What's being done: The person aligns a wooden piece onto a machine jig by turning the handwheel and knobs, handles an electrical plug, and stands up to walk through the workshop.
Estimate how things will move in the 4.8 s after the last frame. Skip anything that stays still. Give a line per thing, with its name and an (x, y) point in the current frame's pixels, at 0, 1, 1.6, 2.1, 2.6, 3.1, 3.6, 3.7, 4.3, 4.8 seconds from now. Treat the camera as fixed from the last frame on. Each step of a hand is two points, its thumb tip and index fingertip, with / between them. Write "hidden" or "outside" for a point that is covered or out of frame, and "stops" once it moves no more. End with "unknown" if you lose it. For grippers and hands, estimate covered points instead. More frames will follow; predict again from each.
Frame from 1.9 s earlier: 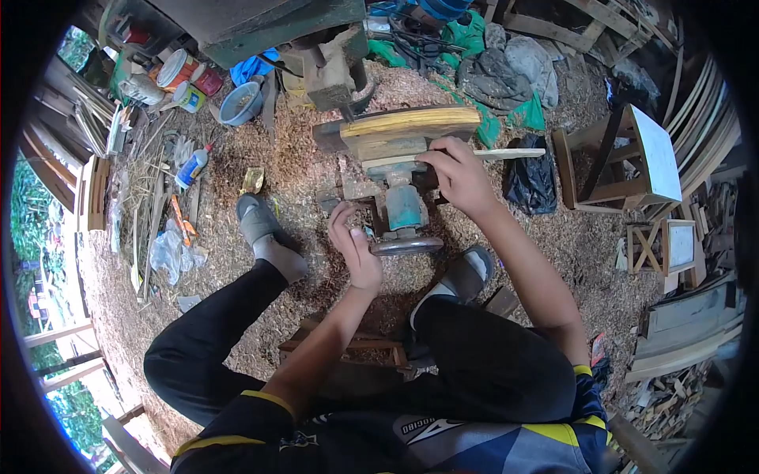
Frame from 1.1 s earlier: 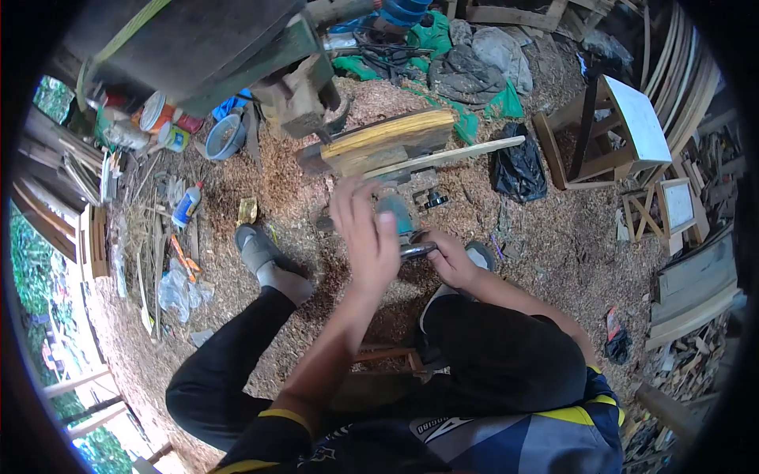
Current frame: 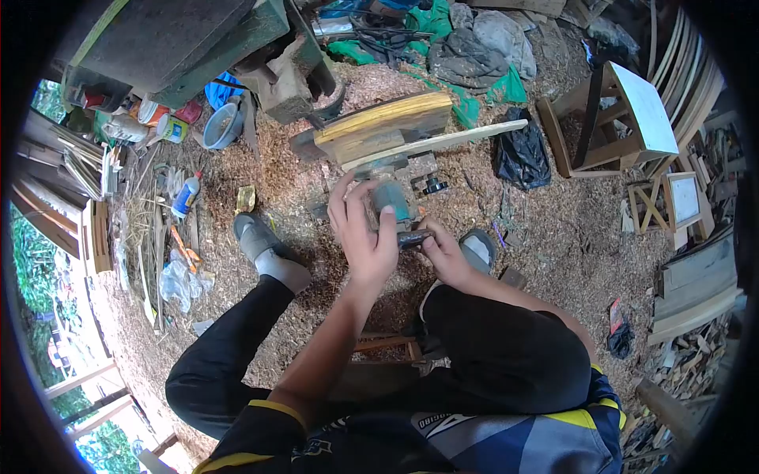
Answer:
left hand: (382, 210)/(374, 186) (416, 239)/(401, 236) (405, 231)/(395, 236) (422, 229)/(407, 235) (390, 233)/(389, 234) (419, 228)/(408, 221) (434, 240)/(415, 233) (433, 243)/(416, 235) (407, 236)/(398, 238) (428, 228)/(414, 225)
right hand: (419, 240)/(416, 241) (420, 239)/(415, 229) (421, 239)/(423, 230) (422, 211)/(408, 214) (419, 211)/(413, 226) (437, 217)/(403, 224) (428, 212)/(398, 212) (425, 209)/(397, 212) (429, 223)/(417, 234) (434, 220)/(423, 224)

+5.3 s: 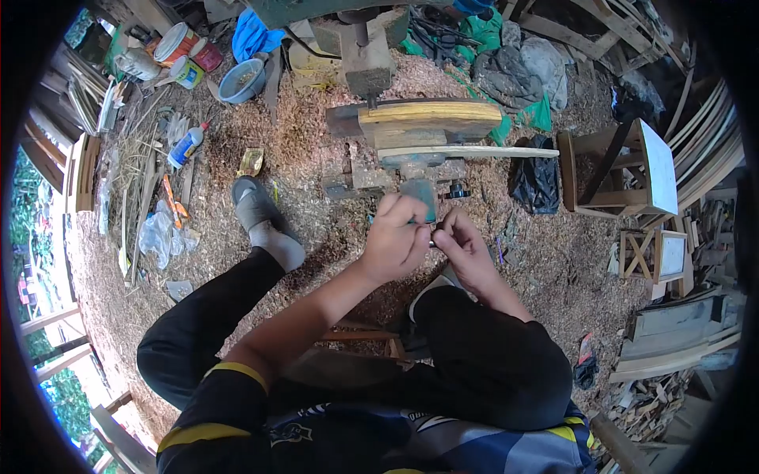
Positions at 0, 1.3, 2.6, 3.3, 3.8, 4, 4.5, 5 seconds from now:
left hand: (432, 231)/(420, 237) (447, 239)/(430, 236) (445, 249)/(435, 240) (439, 242)/(431, 241) stops
right hand: (440, 234)/(448, 236) (459, 236)/(436, 243) (458, 238)/(432, 231) (462, 194)/(457, 198) (467, 194)/(453, 196) (476, 193)/(456, 195) (461, 190)/(460, 186) (451, 193)/(461, 189)

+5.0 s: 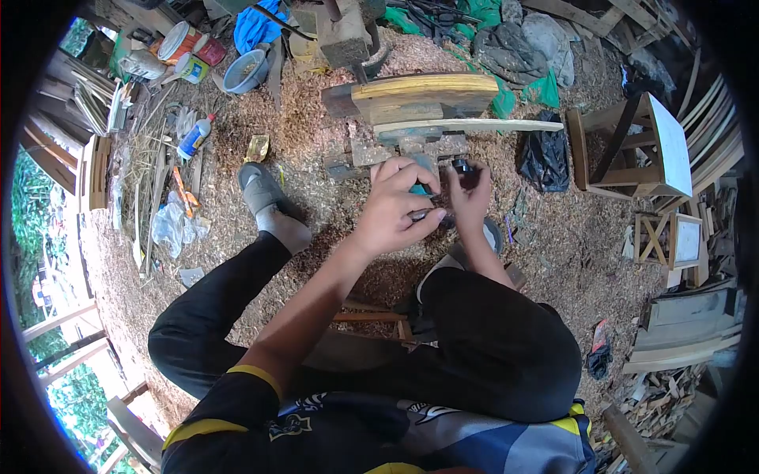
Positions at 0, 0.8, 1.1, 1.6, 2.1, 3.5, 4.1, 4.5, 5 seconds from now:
left hand: (436, 216)/(426, 214) (435, 216)/(428, 212) (434, 217)/(429, 212) (434, 216)/(427, 212) (434, 217)/(426, 215) (434, 217)/(427, 214) (434, 216)/(426, 215) (437, 215)/(431, 214) (439, 185)/(424, 184)
right hand: (453, 168)/(464, 164) (469, 162)/(447, 171) (451, 170)/(466, 162) (453, 174)/(466, 168) (470, 163)/(458, 169) (458, 170)/(469, 161) (468, 163)/(457, 166) (464, 164)/(456, 167) (531, 106)/(520, 103)

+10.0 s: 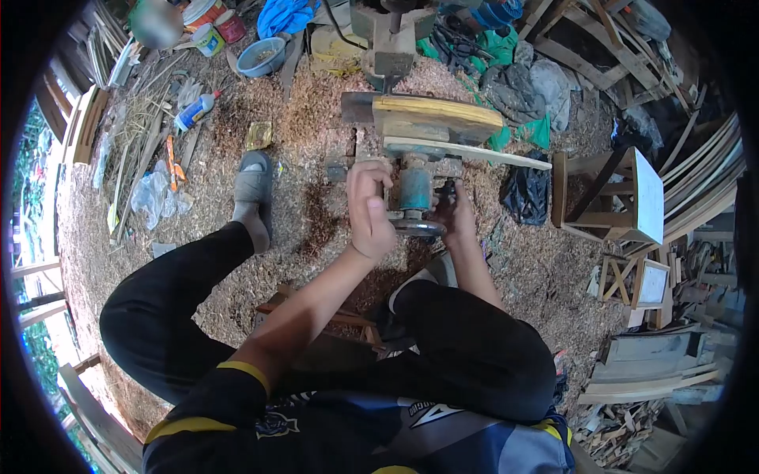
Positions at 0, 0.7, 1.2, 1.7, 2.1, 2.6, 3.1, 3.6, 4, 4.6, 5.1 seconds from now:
left hand: (376, 198)/(386, 185) (377, 208)/(384, 186) (360, 236)/(366, 203) (344, 228)/(358, 191) (343, 217)/(357, 193) (348, 215)/(365, 196) (353, 211)/(370, 195) (346, 218)/(364, 197) (398, 216)/(398, 186) (408, 196)/(416, 176) (410, 188)/(418, 181)
right hand: (454, 181)/(445, 190) (444, 189)/(453, 186) (441, 183)/(453, 184) (437, 187)/(457, 188) (443, 185)/(443, 192) (436, 194)/(437, 195) (439, 191)/(448, 185) (440, 188)/(451, 192) (471, 186)/(443, 195) (460, 183)/(444, 188) (455, 191)/(446, 187)

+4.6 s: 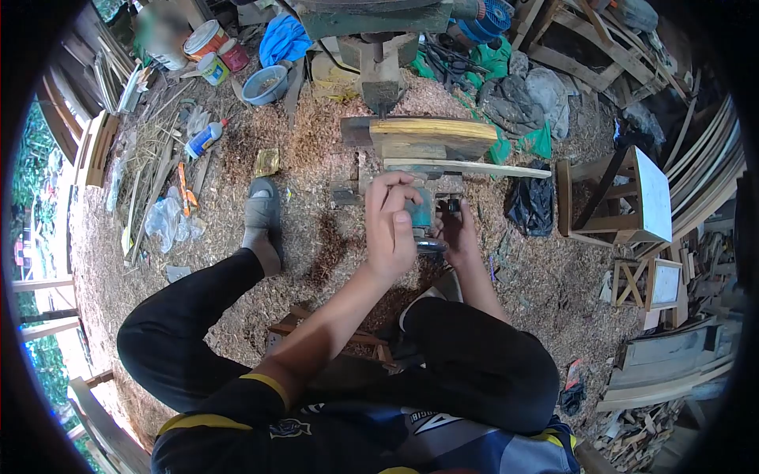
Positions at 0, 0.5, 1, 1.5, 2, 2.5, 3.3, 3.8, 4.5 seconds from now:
left hand: (401, 217)/(412, 197) (403, 209)/(415, 201) (420, 194)/(418, 196) (431, 201)/(425, 203) unknown
right hand: (462, 200)/(447, 206) (457, 208)/(449, 205) (443, 218)/(456, 212) unknown

